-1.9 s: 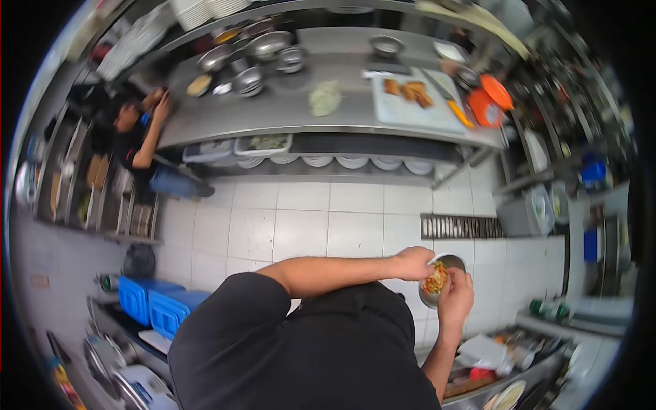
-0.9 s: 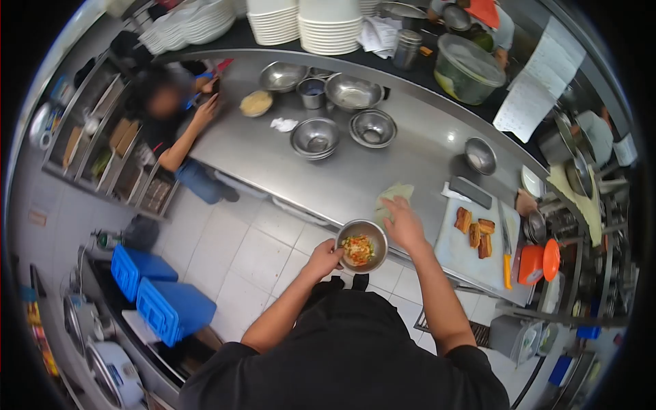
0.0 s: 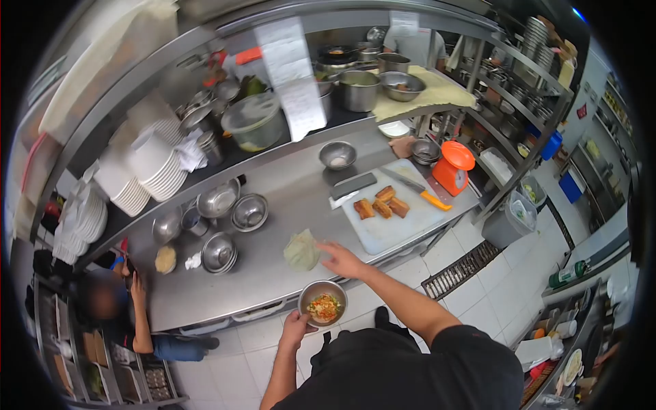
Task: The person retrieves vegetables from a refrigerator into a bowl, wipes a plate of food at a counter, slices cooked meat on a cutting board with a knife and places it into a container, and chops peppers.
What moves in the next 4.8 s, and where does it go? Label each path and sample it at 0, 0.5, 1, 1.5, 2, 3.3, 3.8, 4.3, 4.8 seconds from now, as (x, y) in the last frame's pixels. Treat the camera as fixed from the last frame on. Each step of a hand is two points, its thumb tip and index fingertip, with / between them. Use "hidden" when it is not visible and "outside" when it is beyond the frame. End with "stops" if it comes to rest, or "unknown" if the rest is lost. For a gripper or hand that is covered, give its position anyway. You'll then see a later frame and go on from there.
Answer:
steel bowl of diced vegetables: (323, 303) (453, 251) (473, 210) (468, 194) (507, 216) (574, 193) (582, 189) (581, 179) (597, 171)
left hand: (309, 313)/(312, 313) (440, 253)/(439, 254) (461, 213)/(459, 214) (456, 195)/(455, 199) (499, 209)/(498, 212) (571, 192)/(568, 195) (580, 190)/(578, 191) (579, 175)/(579, 177) (595, 167)/(595, 169)
right hand: (325, 264)/(318, 245) (481, 250)/(479, 241) (494, 201)/(487, 197) (489, 187)/(482, 183) (524, 217)/(520, 212) (571, 241)/(570, 242) (585, 226)/(584, 229) (589, 243)/(587, 245) (595, 223)/(594, 226)

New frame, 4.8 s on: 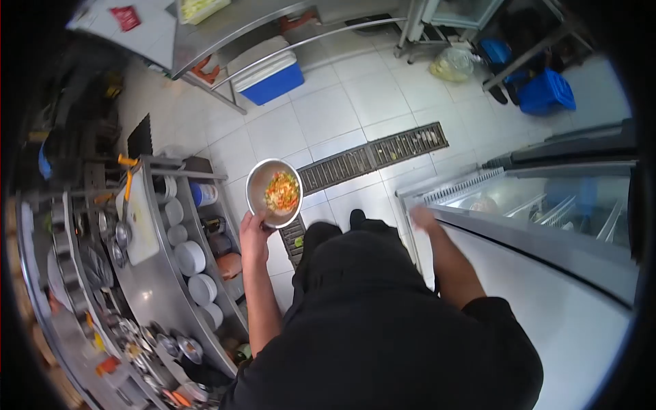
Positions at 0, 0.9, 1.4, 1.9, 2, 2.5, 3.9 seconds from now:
steel bowl of diced vegetables: (275, 194) (439, 9) (501, 30) (546, 55) (550, 58) (547, 64) (561, 28)
glass refrigerator door: (543, 205) (543, 205) (571, 197) (598, 187) (600, 167) outside hidden
left hand: (260, 213)/(265, 208) outside/(429, 2) unknown

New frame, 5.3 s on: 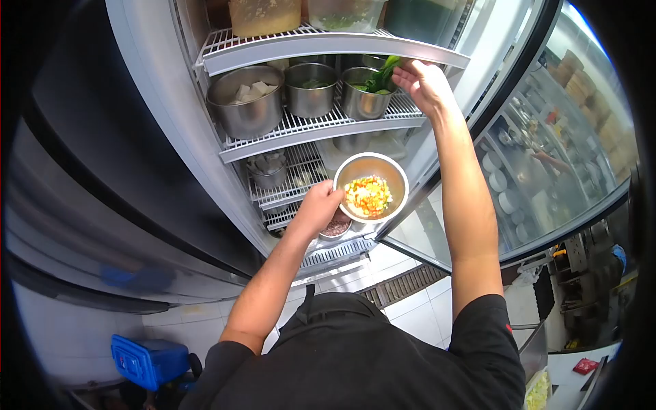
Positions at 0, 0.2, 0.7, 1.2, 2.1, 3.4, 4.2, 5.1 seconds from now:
steel bowl of diced vegetables: (371, 188) (384, 169) (391, 130) (418, 220) (502, 323) (445, 198) (391, 103) (350, 66)
glass refrigerator door: (538, 154) (538, 154) (538, 154) (538, 154) (539, 179) (333, 163) hidden hidden
piece of green bok choy: (381, 76) (391, 76) (411, 109) (425, 225) (508, 328) (452, 197) (397, 101) (355, 64)
left hand: (345, 192)/(349, 195) (352, 168)/(354, 177) (360, 123)/(362, 135) (406, 226)/(407, 228) (501, 321)/(498, 322) (442, 200)/(441, 201) (393, 102)/(391, 103) (349, 64)/(348, 65)
right hand: (405, 57)/(400, 56) (408, 68)/(405, 68) (424, 111)/(422, 109) (540, 224)/(545, 213) (559, 260)/(549, 255) (466, 271)/(469, 276) (439, 134)/(439, 135) (402, 111)/(402, 112)

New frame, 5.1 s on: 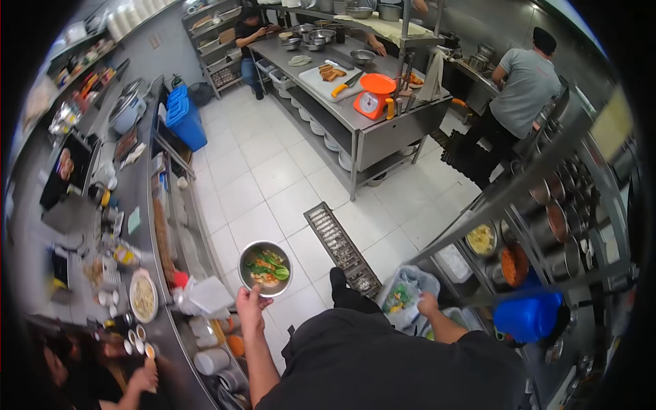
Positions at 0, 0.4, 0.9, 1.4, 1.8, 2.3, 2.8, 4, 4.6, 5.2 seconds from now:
steel bowl of diced vegetables: (265, 269) (254, 191) (311, 105) (394, 83) (389, 93) stops
piece of green bok choy: (274, 268) (261, 172) (306, 90) (385, 70) hidden hidden hidden hidden hidden hidden
square white plate of orange food: (412, 79) (412, 79) (412, 79) (412, 79) hidden hidden hidden (197, 208) (172, 243) (173, 261)
left hand: (255, 285)/(256, 288) (246, 184)/(245, 188) (266, 95)/(267, 98) (259, 80)/(260, 85) (294, 62)/(294, 66) (313, 58)/(314, 59) (300, 58)/(301, 61) (312, 73)/(313, 77) (278, 104)/(277, 107) (271, 144)/(272, 146)
right hand: (420, 303)/(419, 295) (284, 144)/(283, 151) (312, 87)/(318, 89) (383, 71)/(384, 73) (414, 77)/(419, 79) (426, 95)/(430, 98) (417, 85)/(420, 90) (195, 189)/(196, 194) (171, 222)/(172, 226) (170, 237)/(172, 241)

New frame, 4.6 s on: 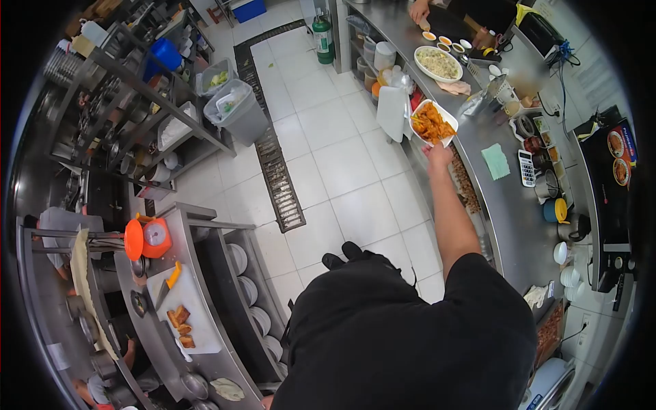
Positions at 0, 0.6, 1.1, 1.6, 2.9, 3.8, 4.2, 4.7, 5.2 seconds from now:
square white plate of orange food: (434, 123) (428, 107) (481, 139) (479, 136) (510, 149) stops
left hand: (260, 365)/(267, 364) (278, 284)/(282, 288) (269, 235)/(268, 241) (375, 173)/(372, 178) (506, 144)/(505, 151) stops
right hand: (436, 140)/(436, 140) (433, 121)/(429, 120) (484, 152)/(478, 152) (547, 156)/(545, 161) (554, 162)/(552, 163) (555, 168)/(552, 166) (550, 150)/(550, 153) (549, 164)/(551, 168) (556, 170)/(557, 172)

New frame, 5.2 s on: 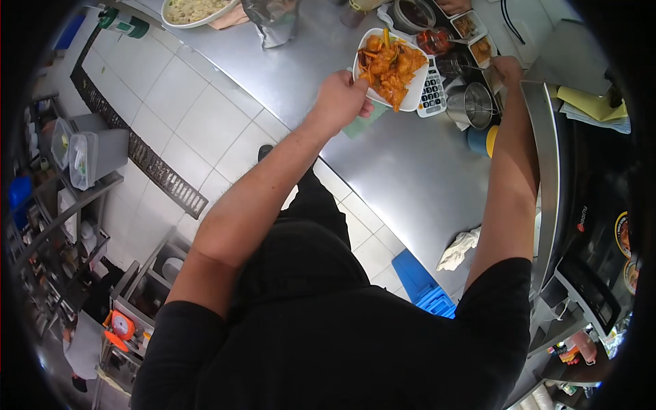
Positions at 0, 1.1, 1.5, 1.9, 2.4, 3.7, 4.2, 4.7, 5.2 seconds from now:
square white plate of orange food: (391, 69) (413, 64) (416, 63) (418, 75) (405, 83) (289, 107) (323, 108) (334, 95) (270, 89)
mint green cloth: (362, 120) (362, 120) (362, 120) (362, 120) (362, 120) (359, 99) (378, 117) (366, 136) (343, 145)
left hand: (364, 81)/(366, 91) (393, 70)/(392, 80) (399, 69)/(397, 78) (397, 78)/(395, 87) (374, 89)/(377, 96) (242, 102)/(247, 112) (283, 102)/(287, 112) (299, 98)/(301, 106) (229, 108)/(241, 111)
right hand: (494, 67)/(497, 70) (510, 70)/(506, 68) (477, 85)/(473, 81) (471, 80)/(469, 78) (525, 83)/(515, 74) (367, 110)/(373, 98) (383, 114)/(376, 101) (364, 136)/(364, 125) (364, 140)/(360, 137)

